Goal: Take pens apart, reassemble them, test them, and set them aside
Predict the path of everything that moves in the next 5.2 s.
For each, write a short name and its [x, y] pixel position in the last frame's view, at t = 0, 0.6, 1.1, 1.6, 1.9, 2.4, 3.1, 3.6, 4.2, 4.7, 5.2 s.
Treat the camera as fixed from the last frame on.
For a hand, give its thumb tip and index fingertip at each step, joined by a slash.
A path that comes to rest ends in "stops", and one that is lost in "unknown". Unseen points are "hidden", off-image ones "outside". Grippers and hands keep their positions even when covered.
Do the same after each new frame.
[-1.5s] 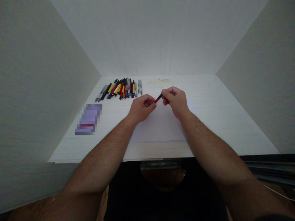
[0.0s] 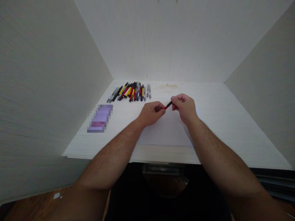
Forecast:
red pen barrel: [164, 109] [164, 109] [163, 106] [162, 112] [164, 111] [163, 109] [157, 112] [154, 120] [154, 117] stops
black pen grip section: [169, 104] [170, 103] [169, 102] [172, 100] [172, 101] [178, 95] [197, 87] [175, 101] [178, 95] [167, 113] [167, 115]
thin ink refill: hidden hidden hidden hidden hidden [171, 102] [181, 93] [170, 113] [170, 104] [159, 97] [166, 102]
left hand: [165, 111]/[165, 110] [165, 111]/[165, 112] [165, 110]/[164, 108] [164, 109]/[166, 111] [165, 110]/[166, 111] [164, 110]/[165, 111] [161, 107]/[162, 107] [158, 110]/[156, 108] [165, 113]/[165, 110] [158, 106]/[156, 105] [163, 110]/[162, 108]
right hand: [172, 97]/[174, 101] [171, 98]/[174, 100] [173, 97]/[174, 99] [173, 99]/[172, 94] [171, 100]/[173, 98] [175, 95]/[175, 98] [195, 84]/[194, 87] [170, 99]/[173, 102] [176, 93]/[176, 98] [162, 112]/[164, 110] [168, 100]/[168, 102]

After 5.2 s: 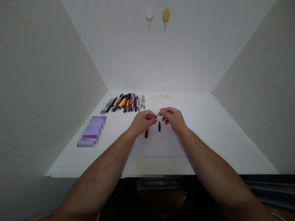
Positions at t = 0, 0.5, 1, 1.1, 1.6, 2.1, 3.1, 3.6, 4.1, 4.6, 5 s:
thin ink refill: [158, 115] [155, 112] [160, 117] [161, 117] [167, 127] [167, 126] [167, 126] [167, 126] [167, 126] [167, 126] [165, 121]
left hand: [157, 121]/[156, 119] [154, 118]/[152, 117] [160, 122]/[157, 121] [160, 121]/[157, 122] [145, 119]/[146, 118] [143, 129]/[143, 121] [140, 121]/[141, 117] [138, 114]/[138, 114] [141, 115]/[141, 115] [146, 117]/[144, 117] [150, 122]/[147, 117]
right hand: [161, 111]/[161, 112] [165, 121]/[165, 120] [160, 113]/[161, 115] [162, 112]/[163, 114] [166, 120]/[167, 122] [176, 131]/[175, 123] [175, 128]/[174, 121] [176, 111]/[175, 112] [173, 115]/[172, 115] [169, 117]/[170, 118] [167, 121]/[169, 121]

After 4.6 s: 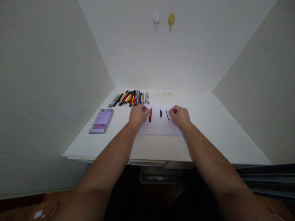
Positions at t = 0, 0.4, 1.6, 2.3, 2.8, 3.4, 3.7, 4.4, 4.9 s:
red pen barrel: [150, 115] [150, 114] [159, 111] [159, 112] [159, 111] [160, 111] [159, 111] [153, 109] [153, 110]
thin ink refill: [167, 115] [167, 112] [176, 100] [167, 107] [167, 107] [167, 107] [167, 106] [158, 98] [158, 99]
left hand: [150, 110]/[147, 110] [153, 115]/[150, 112] [159, 116]/[158, 113] [159, 116]/[159, 113] [160, 116]/[160, 114] [159, 116]/[160, 114] [159, 115]/[160, 114] [155, 111]/[154, 110] [155, 112]/[153, 111]
right hand: [171, 111]/[171, 113] [169, 116]/[170, 116] [173, 102]/[174, 104] [170, 105]/[171, 106] [167, 106]/[169, 106] [166, 107]/[169, 108] [167, 107]/[169, 107] [166, 113]/[164, 111] [161, 118]/[158, 112]

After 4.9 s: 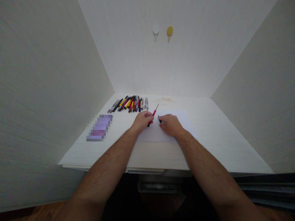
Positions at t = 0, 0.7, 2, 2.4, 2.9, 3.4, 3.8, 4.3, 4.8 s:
thin ink refill: [157, 107] [156, 107] [155, 105] [160, 108] [164, 113] [165, 113] [165, 116] [166, 114] [172, 111]
right hand: [161, 124]/[157, 118] [165, 124]/[159, 121] [172, 124]/[168, 122] [171, 115]/[170, 115] [175, 110]/[176, 110] [173, 111]/[174, 110] [167, 115]/[169, 114] [171, 111]/[173, 111] [178, 109]/[181, 108]

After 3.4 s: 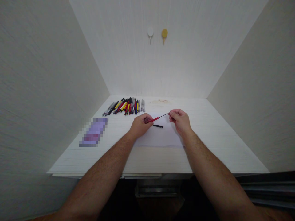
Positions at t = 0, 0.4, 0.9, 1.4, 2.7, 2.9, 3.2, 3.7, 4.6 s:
thin ink refill: [162, 115] [162, 118] [163, 116] [169, 113] [162, 117] stops
right hand: [170, 113]/[171, 112] [164, 117]/[166, 116] [168, 113]/[170, 113] [175, 110]/[178, 110] [165, 116]/[167, 115] [164, 116]/[167, 116] stops

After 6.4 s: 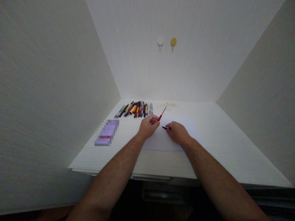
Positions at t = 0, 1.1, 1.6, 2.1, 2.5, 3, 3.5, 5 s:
black pen grip section: [165, 128] [182, 114] [181, 114] [173, 119] [172, 119] [170, 121] stops
thin ink refill: [164, 110] [170, 117] [171, 118] [168, 121] hidden hidden hidden hidden
left hand: [159, 123]/[159, 120] [161, 125]/[163, 122] [161, 125]/[163, 122] [161, 126]/[164, 123] stops
right hand: [168, 129]/[165, 127] [184, 113]/[185, 113] [183, 114]/[183, 113] [174, 118]/[174, 116] [174, 119]/[174, 117] [172, 119]/[173, 118] [173, 119]/[176, 122] [173, 120]/[173, 118]

